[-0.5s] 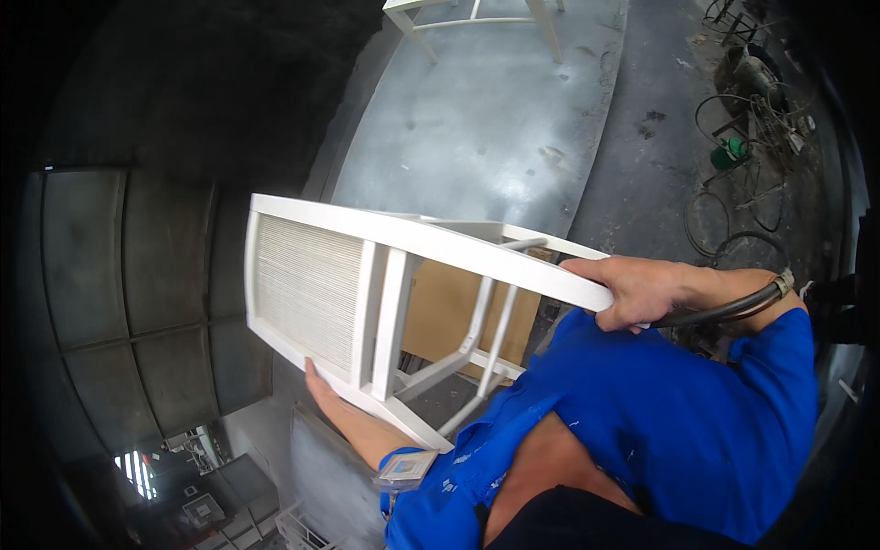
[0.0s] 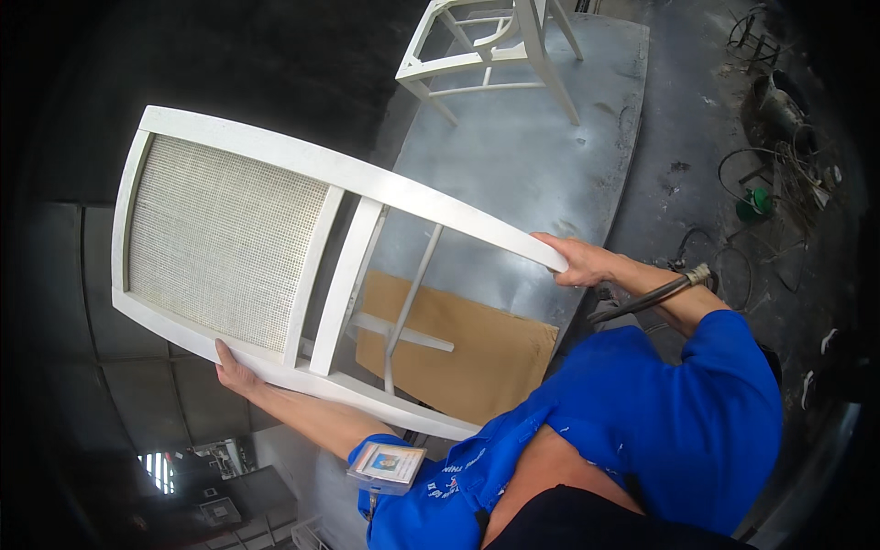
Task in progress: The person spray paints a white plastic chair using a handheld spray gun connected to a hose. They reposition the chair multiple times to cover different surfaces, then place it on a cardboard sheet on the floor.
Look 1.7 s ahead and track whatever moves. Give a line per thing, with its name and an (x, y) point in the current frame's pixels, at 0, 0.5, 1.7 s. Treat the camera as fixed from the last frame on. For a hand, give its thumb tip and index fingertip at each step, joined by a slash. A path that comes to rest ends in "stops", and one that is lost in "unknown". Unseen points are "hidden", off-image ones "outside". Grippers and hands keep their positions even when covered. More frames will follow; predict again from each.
white chair with woven mesh back: (337, 282) (340, 307) (374, 288)
left hand: (217, 341)/(223, 336) (261, 407)/(246, 402) (374, 384)/(343, 384)
right hand: (560, 276)/(527, 242) (563, 239)/(540, 214) (678, 360)/(672, 304)

